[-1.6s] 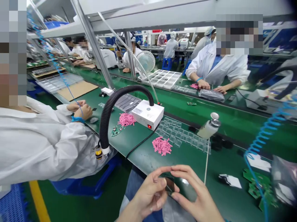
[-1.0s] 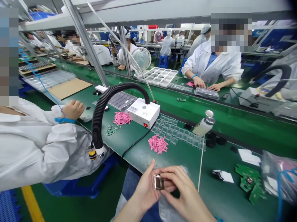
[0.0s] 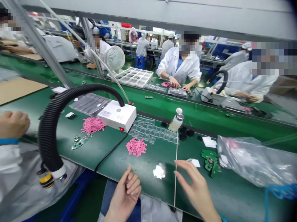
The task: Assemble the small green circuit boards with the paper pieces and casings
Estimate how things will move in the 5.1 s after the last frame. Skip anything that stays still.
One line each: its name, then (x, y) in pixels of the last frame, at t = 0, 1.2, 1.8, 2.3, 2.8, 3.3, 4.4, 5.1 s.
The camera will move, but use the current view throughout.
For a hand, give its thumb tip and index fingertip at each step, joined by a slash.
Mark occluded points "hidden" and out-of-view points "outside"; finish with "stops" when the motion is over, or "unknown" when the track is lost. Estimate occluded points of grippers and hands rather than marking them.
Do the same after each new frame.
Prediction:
white square backing piece: hidden (152, 179) (153, 187) (153, 187) (152, 187) (147, 178) (130, 169) (129, 163)
small pink connector strip: hidden hidden hidden hidden hidden hidden (145, 153) (141, 163)
left hand: (130, 168)/(129, 179) (153, 180)/(156, 175) (150, 185)/(154, 187) (151, 186)/(154, 188) (151, 184)/(154, 188) (142, 175)/(150, 177) (125, 169)/(132, 165) (127, 160)/(132, 160)
right hand: (178, 172)/(175, 164) (153, 188)/(152, 172) (155, 181)/(151, 182) (156, 181)/(150, 180) (155, 181)/(152, 184) (162, 176)/(162, 181) (147, 155)/(144, 155) (144, 162)/(144, 166)

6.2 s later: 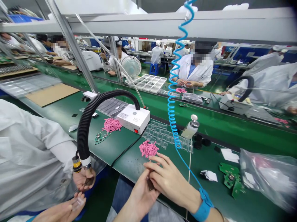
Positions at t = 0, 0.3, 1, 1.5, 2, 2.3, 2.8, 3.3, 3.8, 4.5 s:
small dark glossy display panel: (150, 184) (151, 184) (151, 185) (150, 183) (154, 180) (154, 178) (151, 174) (152, 171) hidden hidden
white square backing piece: hidden hidden hidden hidden (154, 164) (168, 163) (157, 176) (155, 174) (154, 174) (153, 176)
left hand: (153, 167)/(155, 167) (153, 167)/(155, 167) (154, 167)/(157, 167) (150, 164)/(153, 164) (150, 164)/(156, 159) (147, 161)/(156, 157) (149, 160)/(153, 155) (150, 159)/(154, 155) (151, 161)/(155, 156) (151, 161)/(155, 158)
right hand: (150, 175)/(149, 180) (151, 175)/(151, 179) (151, 176)/(151, 180) (154, 175)/(151, 177) (156, 170)/(157, 164) (168, 168)/(171, 163) (158, 180)/(156, 176) (157, 177)/(156, 175) (156, 177)/(153, 176) (160, 182)/(157, 178)

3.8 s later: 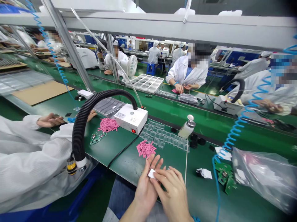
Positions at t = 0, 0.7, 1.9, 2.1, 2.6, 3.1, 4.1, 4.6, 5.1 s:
white square backing piece: (152, 174) (151, 176) (147, 173) (149, 174) (157, 172) (161, 174) hidden hidden hidden
left hand: (149, 161)/(153, 155) (149, 161)/(153, 158) (149, 160)/(151, 157) (152, 160)/(153, 155) (159, 170)/(160, 164) (163, 172)/(162, 172) (189, 183)/(185, 181) (190, 193)/(198, 196) (186, 196)/(188, 205)
right hand: (155, 177)/(152, 176) (158, 182)/(155, 178) (154, 182)/(144, 174) (156, 180)/(147, 175) (159, 172)/(159, 172) (161, 172)/(160, 172) (203, 182)/(210, 191) (188, 189)/(198, 195) (190, 208)/(195, 200)

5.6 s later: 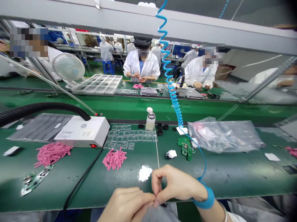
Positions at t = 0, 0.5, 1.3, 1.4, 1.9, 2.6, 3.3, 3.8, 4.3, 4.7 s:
small green circuit board: (191, 154) (191, 154) (191, 154) (191, 154) (191, 154) (190, 153) (133, 187) (133, 188) (131, 187) (130, 189)
left hand: (149, 201)/(155, 203) (147, 204)/(151, 212) (150, 205)/(154, 205) (150, 205)/(153, 206) (147, 192)/(151, 201) (122, 171)/(125, 165) (123, 170)/(126, 167) (124, 170)/(125, 169) stops
right hand: (153, 215)/(158, 195) (154, 217)/(158, 196) (157, 220)/(158, 196) (158, 221)/(157, 197) (154, 211)/(155, 194) (188, 156)/(194, 159) (138, 195)/(139, 188) (138, 198)/(138, 190) (135, 189)/(137, 198) (134, 188)/(136, 193)

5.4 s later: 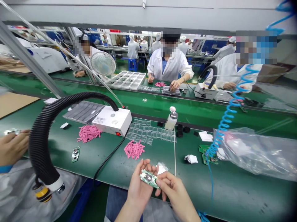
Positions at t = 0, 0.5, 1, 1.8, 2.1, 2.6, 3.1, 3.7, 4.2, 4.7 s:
small green circuit board: (149, 179) (147, 180) (150, 181) (158, 174) (165, 176) (166, 180) (165, 181) (164, 174) (159, 174) (160, 173)
left hand: (145, 161)/(147, 162) (142, 159)/(150, 161) (150, 165)/(157, 159) (156, 172)/(160, 170) (158, 178)/(162, 174) (156, 175)/(160, 176) (158, 172)/(160, 181) (158, 167)/(157, 173) (154, 164)/(150, 174) (154, 163)/(150, 174)
right hand: (156, 178)/(155, 184) (154, 178)/(154, 183) (156, 177)/(153, 181) (162, 173)/(159, 176) (162, 177)/(161, 177) (158, 181)/(159, 178) (160, 185)/(157, 176) (162, 179)/(159, 168) (161, 176)/(155, 172) (164, 176)/(158, 175)

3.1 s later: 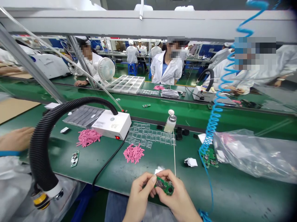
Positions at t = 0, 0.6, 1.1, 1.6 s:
small green circuit board: (164, 185) (163, 178) (157, 178) (158, 177)
left hand: (157, 176)/(159, 185) (157, 170)/(157, 177) (153, 168)/(150, 178) (154, 167)/(149, 178)
right hand: (160, 189)/(156, 180) (162, 183)/(158, 172) (161, 180)/(155, 176) (163, 180)/(157, 179)

